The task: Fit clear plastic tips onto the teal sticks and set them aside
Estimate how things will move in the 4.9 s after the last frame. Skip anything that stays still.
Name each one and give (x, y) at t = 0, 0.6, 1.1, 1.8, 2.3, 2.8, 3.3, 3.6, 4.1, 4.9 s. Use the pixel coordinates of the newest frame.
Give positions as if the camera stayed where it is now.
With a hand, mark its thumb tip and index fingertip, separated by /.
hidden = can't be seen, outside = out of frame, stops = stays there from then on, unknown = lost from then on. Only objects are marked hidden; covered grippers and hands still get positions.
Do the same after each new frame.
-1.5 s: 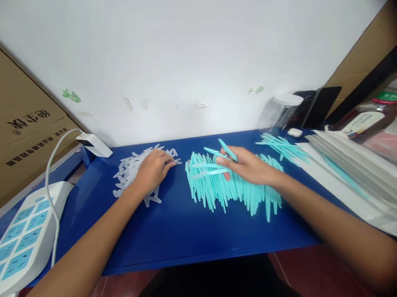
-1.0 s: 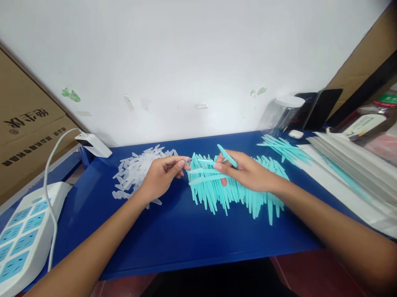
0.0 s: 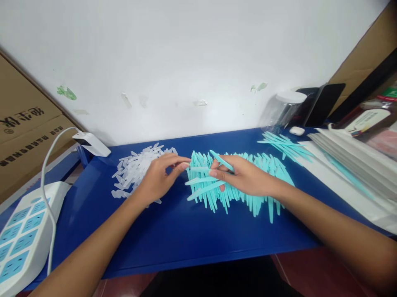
bunch of teal sticks: (212, 176) (215, 179) (215, 190) (215, 197) (208, 202) (227, 144) (273, 112) (264, 119) (280, 110) hidden
clear plastic tip: (194, 169) (200, 171) (197, 179) (194, 192) hidden hidden hidden hidden hidden hidden
clear plastic tip: hidden hidden (186, 169) (194, 169) (202, 177) hidden hidden hidden hidden hidden
left hand: (187, 167)/(190, 165) (182, 170)/(177, 172) (185, 162)/(185, 168) (191, 165)/(193, 165) (201, 175)/(205, 173) (177, 155)/(183, 158) (183, 161)/(186, 166) (185, 163)/(186, 169) (185, 165)/(186, 170) (162, 163)/(154, 167)
right hand: (211, 177)/(216, 177) (217, 170)/(216, 172) (215, 174)/(208, 173) (210, 190)/(203, 178) (205, 190)/(194, 176) (229, 142)/(230, 161) (257, 110)/(267, 126) (254, 110)/(253, 126) (266, 113)/(269, 117) (241, 172)/(277, 181)

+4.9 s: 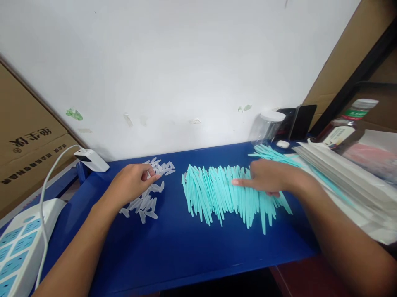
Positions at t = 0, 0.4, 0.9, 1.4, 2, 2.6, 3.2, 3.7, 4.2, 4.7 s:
bunch of teal sticks: hidden hidden (228, 171) (222, 160) (210, 161) (210, 169) (210, 173) (213, 163) (212, 166) (211, 168)
clear plastic tip: hidden hidden hidden hidden (176, 170) (174, 172) (182, 175) (188, 160) (188, 163) (186, 165)
left hand: (160, 176)/(152, 181) (165, 182)/(155, 189) (167, 183)/(162, 183) (182, 184)/(185, 179) (175, 170)/(177, 169) (174, 167)/(173, 170) (179, 174)/(181, 176) (160, 181)/(158, 179) (166, 192)/(161, 192) (169, 171)/(168, 174)
right hand: (233, 183)/(265, 191) (226, 192)/(249, 194) (231, 183)/(234, 185) (222, 170)/(229, 174) (211, 168)/(218, 177) (210, 176)/(223, 184) (209, 181)/(221, 188) (212, 169)/(223, 179) (212, 169)/(223, 180) (211, 173)/(223, 183)

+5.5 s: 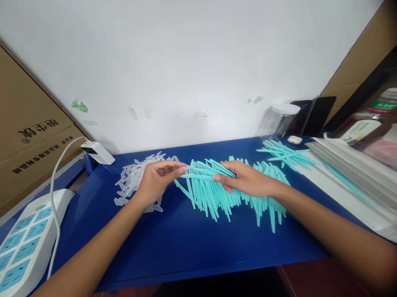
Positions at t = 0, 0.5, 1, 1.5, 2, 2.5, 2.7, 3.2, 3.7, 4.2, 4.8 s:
bunch of teal sticks: (215, 171) (214, 173) (212, 174) (216, 167) (221, 161) (219, 164) (218, 166) (216, 168) (216, 168) (217, 167) (216, 170)
clear plastic tip: (188, 167) (195, 176) (198, 177) hidden hidden hidden hidden hidden hidden hidden hidden
clear plastic tip: hidden hidden hidden hidden hidden (173, 165) (184, 171) (183, 173) (179, 177) (184, 169) (186, 170)
left hand: (186, 172)/(186, 167) (193, 180)/(192, 174) (196, 182)/(196, 177) (162, 165)/(161, 165) (161, 175)/(156, 177) (173, 164)/(173, 168) (183, 168)/(184, 173) (180, 173)/(187, 170) (179, 177)/(175, 178) (183, 169)/(182, 169) (183, 165)/(181, 168)
right hand: (214, 180)/(226, 189) (210, 186)/(222, 193) (210, 180)/(218, 187) (215, 173)/(224, 179) (219, 166)/(228, 175) (218, 169)/(227, 179) (216, 172)/(225, 181) (215, 174)/(226, 182) (215, 173)/(227, 183) (216, 174)/(225, 181) (214, 177)/(224, 184)

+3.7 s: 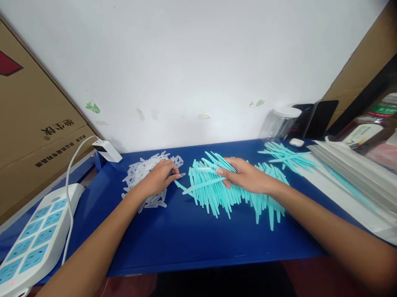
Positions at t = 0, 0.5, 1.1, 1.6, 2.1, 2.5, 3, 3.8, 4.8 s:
bunch of teal sticks: (218, 166) (219, 165) (218, 168) (214, 173) (213, 174) (212, 175) (219, 168) (217, 168) (215, 179)
clear plastic tip: (182, 175) (187, 166) (189, 167) (193, 169) (198, 173) hidden hidden hidden hidden
clear plastic tip: hidden hidden hidden hidden hidden hidden (171, 175) (192, 169) (193, 168)
left hand: (182, 174)/(178, 176) (187, 167)/(185, 167) (187, 163)/(185, 165) (190, 165)/(189, 167) (195, 170)/(193, 172) (188, 166)/(187, 165) (173, 176)/(168, 177) (189, 171)/(188, 170) (190, 167)/(189, 168)
right hand: (216, 171)/(228, 181) (217, 171)/(226, 179) (215, 175)/(224, 181) (213, 181)/(219, 186) (210, 184)/(215, 186) (211, 181)/(218, 185) (217, 173)/(229, 178) (216, 176)/(226, 181) (213, 189)/(225, 193)

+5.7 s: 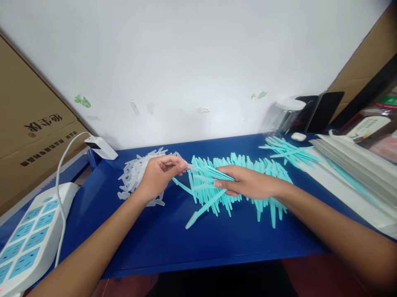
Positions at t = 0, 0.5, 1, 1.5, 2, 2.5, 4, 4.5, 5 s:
bunch of teal sticks: (215, 177) (211, 183) (210, 172) (210, 171) (212, 171) (217, 162) (341, 91) (319, 101) (299, 110)
bunch of capped teal sticks: hidden hidden hidden (185, 179) (177, 169) (167, 165) (242, 145) hidden hidden
clear plastic tip: (192, 167) (198, 176) hidden hidden hidden hidden hidden hidden hidden
left hand: (189, 165)/(188, 166) (199, 176)/(197, 178) (196, 169)/(210, 174) (201, 168)/(212, 168) (184, 156)/(198, 166) (183, 154)/(179, 174) (244, 130)/(241, 134) unknown
right hand: (214, 187)/(226, 190) (208, 193)/(203, 176) (208, 177)/(211, 182) (204, 178)/(199, 180) (204, 174)/(208, 191) (206, 169)/(212, 183) (320, 91)/(307, 111) (315, 101)/(305, 108) (292, 111)/(288, 118)

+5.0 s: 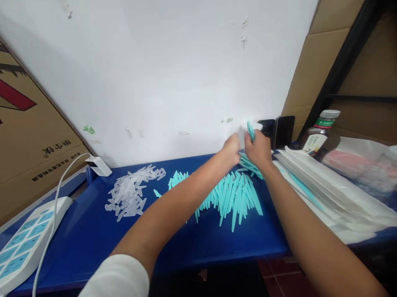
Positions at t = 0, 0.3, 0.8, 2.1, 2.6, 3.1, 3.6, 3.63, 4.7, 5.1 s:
bunch of teal sticks: (251, 132) (221, 148) (203, 162) (192, 173) (192, 178) stops
clear plastic tip: hidden hidden hidden (171, 177) (173, 178) (177, 186) stops
right hand: (246, 133)/(246, 138) (220, 149)/(224, 149) (200, 164)/(206, 168) (188, 175)/(198, 183) (187, 180)/(192, 188) (181, 185)/(189, 195) (185, 182)/(193, 185) stops

